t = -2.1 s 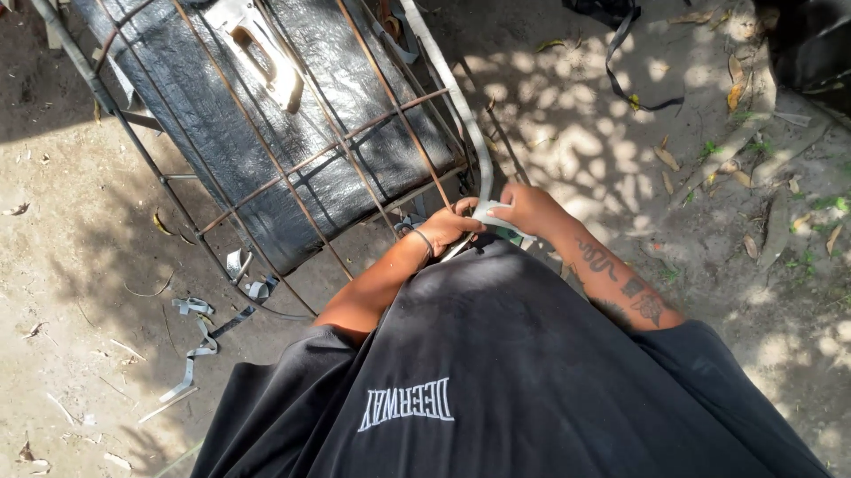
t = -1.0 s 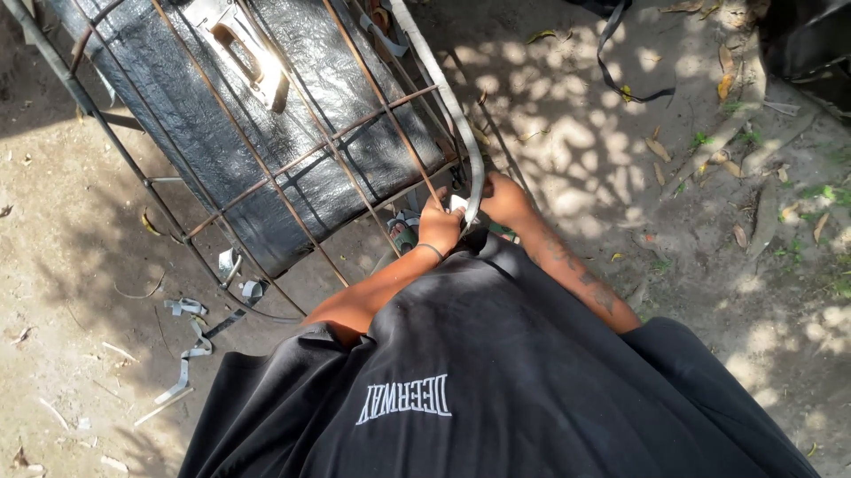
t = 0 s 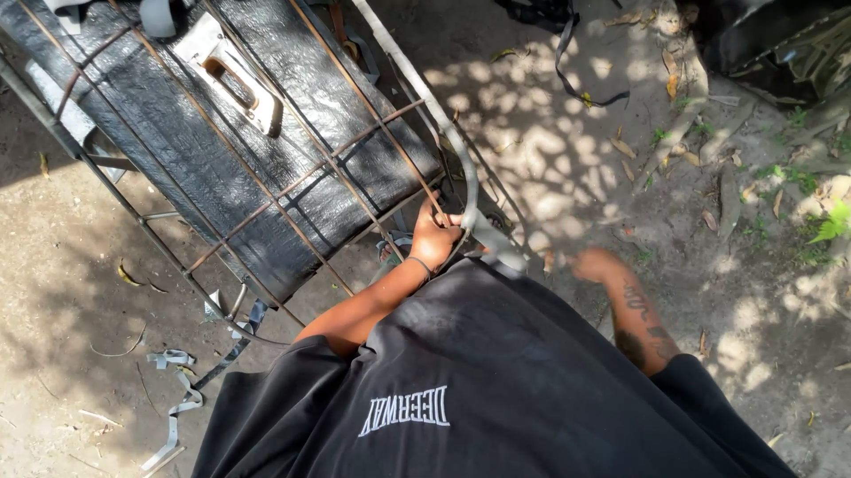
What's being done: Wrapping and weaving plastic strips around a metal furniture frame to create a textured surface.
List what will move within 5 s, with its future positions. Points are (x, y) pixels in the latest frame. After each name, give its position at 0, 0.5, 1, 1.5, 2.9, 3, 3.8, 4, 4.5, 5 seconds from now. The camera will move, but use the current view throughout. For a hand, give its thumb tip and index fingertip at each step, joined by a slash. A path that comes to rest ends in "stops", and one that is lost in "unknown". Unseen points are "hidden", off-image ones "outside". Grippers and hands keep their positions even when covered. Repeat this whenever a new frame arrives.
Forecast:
light grey plastic strip: (497, 243) (465, 217) (489, 235) (466, 206) (490, 231) (503, 244) (476, 239) (482, 254) (467, 210) (431, 213)
left hand: (461, 227)/(440, 190) (456, 225)/(442, 193) (458, 222)/(451, 198) (468, 207)/(455, 223) (465, 243)/(463, 225) (466, 242)/(462, 226) (464, 240)/(459, 227) (464, 237)/(456, 224) (468, 222)/(455, 214) (455, 228)/(447, 220)
right hand: (568, 270)/(573, 261) (456, 211)/(468, 202) (489, 237)/(494, 248) (455, 212)/(455, 200) (517, 238)/(500, 260) (535, 244)/(524, 275) (472, 235)/(486, 248) (472, 239)/(482, 250) (457, 206)/(479, 210) (429, 211)/(441, 206)

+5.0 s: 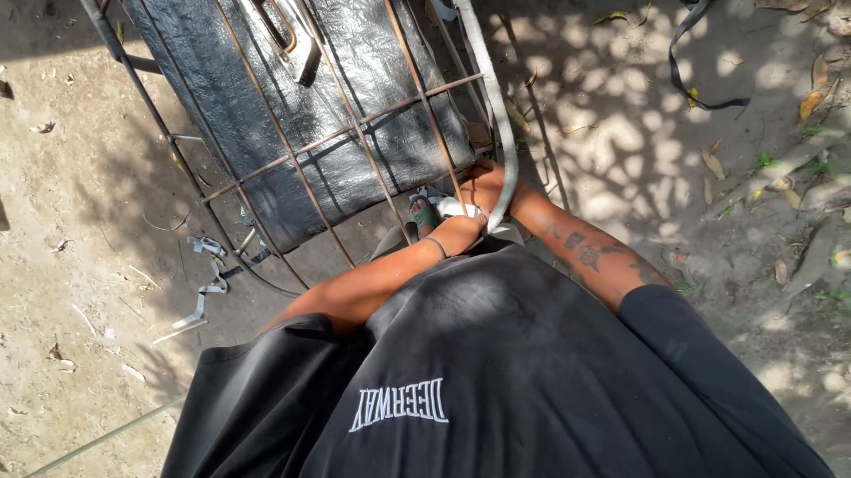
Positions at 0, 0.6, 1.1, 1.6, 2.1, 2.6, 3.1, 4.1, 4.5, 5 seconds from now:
light grey plastic strip: (459, 208) (481, 206) (499, 243) (498, 241) (488, 261) (489, 229) (493, 234) (481, 230) (481, 226) (501, 256)
left hand: (480, 232)/(475, 219) (484, 227)/(475, 238) (477, 242)/(477, 229) (477, 245)/(476, 230) (482, 251)/(481, 233) (499, 229)/(481, 226) (500, 229)/(488, 224) (471, 248)/(472, 195) (468, 242)/(462, 187) (465, 241)/(472, 199)
right hand: (457, 207)/(472, 204) (511, 207)/(511, 211) (516, 243)/(501, 249) (489, 220)/(505, 227) (491, 252)/(493, 256) (479, 242)/(495, 260) (469, 243)/(485, 236) (469, 216)/(468, 196) (465, 222)/(480, 163) (533, 275)/(531, 266)

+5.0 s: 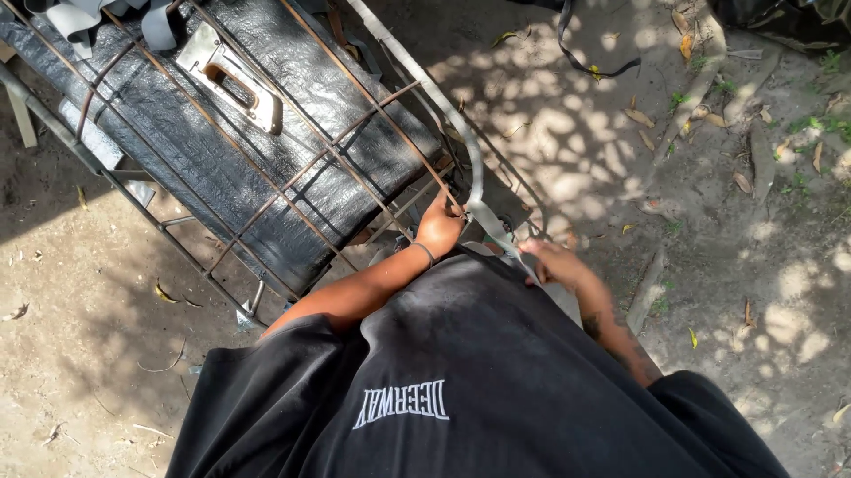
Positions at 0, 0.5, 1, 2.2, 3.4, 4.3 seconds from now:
light grey plastic strip: (496, 228) (470, 215) (486, 234) (446, 203) (466, 251) (456, 225)
left hand: (459, 220)/(450, 183) (469, 231)/(454, 193) (471, 231)/(463, 224) (453, 203)/(444, 193) (461, 282)/(469, 274) (460, 222)/(453, 203)
right hand: (531, 230)/(526, 229) (458, 200)/(476, 206) (490, 237)/(490, 251) (466, 219)/(467, 235) (458, 236)/(464, 241) (444, 234)/(454, 225)

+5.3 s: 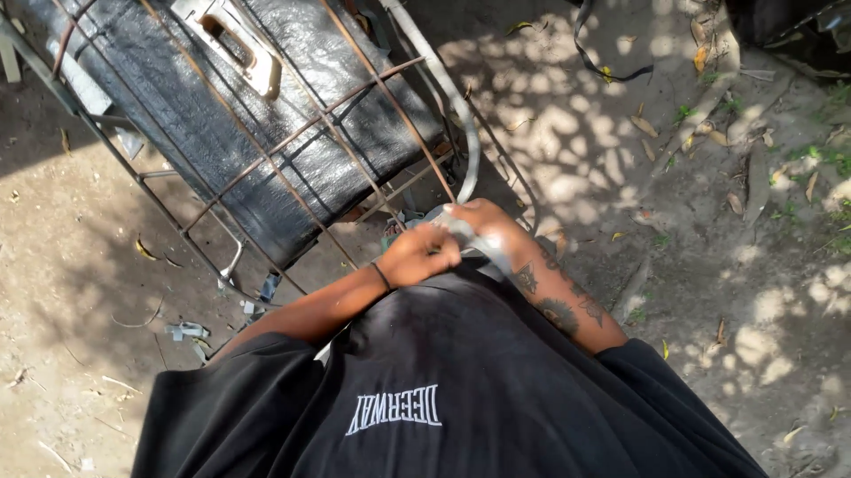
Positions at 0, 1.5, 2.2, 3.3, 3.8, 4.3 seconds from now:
light grey plastic strip: (465, 231) (456, 231) (431, 208) (451, 217) (436, 218) (429, 209)
left hand: (450, 251)/(453, 248) (430, 227)/(431, 242) (438, 231)/(435, 222) (440, 229)/(443, 210) (438, 229)/(429, 228) (441, 230)/(430, 234)
right hand: (445, 206)/(448, 224) (449, 218)/(456, 227) (416, 190)/(408, 196) (457, 198)/(452, 229) (436, 219)/(439, 229) (435, 228)/(436, 226)

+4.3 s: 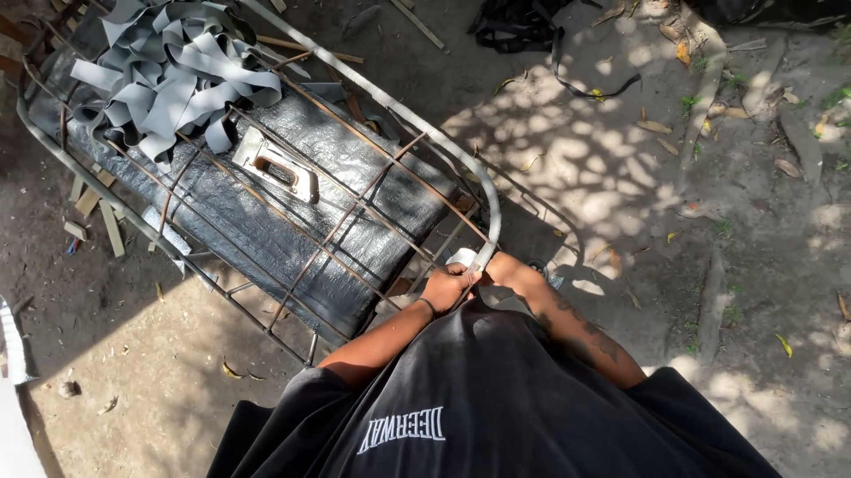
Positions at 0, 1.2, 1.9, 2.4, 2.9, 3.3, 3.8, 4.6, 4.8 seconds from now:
light grey plastic strip: (464, 258) (490, 273) (461, 262) (464, 266) (472, 273) (476, 263) (476, 259) (474, 250) (474, 250)
light grey plastic strip: hidden hidden hidden hidden hidden hidden hidden (248, 64) (230, 81)
left hand: (480, 272)/(472, 280) (482, 279)/(481, 267) (479, 275)/(471, 276) (477, 281)/(471, 280) (473, 290)/(468, 271) (470, 272)/(476, 275) stops
right hand: (475, 273)/(476, 271) (498, 276)/(503, 295) (451, 265)/(446, 256) (460, 253)/(480, 267) (464, 250)/(483, 257) (469, 267)/(489, 275) (484, 267)/(490, 271) (266, 74)/(260, 70) (259, 100)/(255, 86)

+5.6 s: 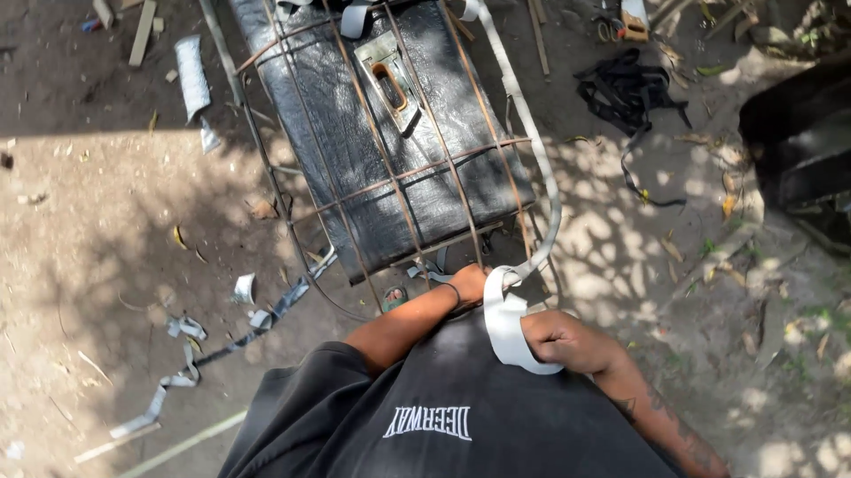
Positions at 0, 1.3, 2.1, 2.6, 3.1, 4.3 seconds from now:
light grey plastic strip: (505, 325) (566, 292) (504, 274) (512, 292) (493, 258) (534, 290)
left hand: (503, 282)/(488, 293) (505, 284)/(493, 290) (511, 296)/(502, 266) (494, 294)/(489, 283) (513, 273)/(502, 268) (496, 295)/(497, 280)
right hand: (528, 346)/(549, 357) (573, 302)/(551, 293) (504, 269)/(515, 292) (522, 303)/(522, 310) (471, 252)/(472, 256) (565, 311)/(550, 330)

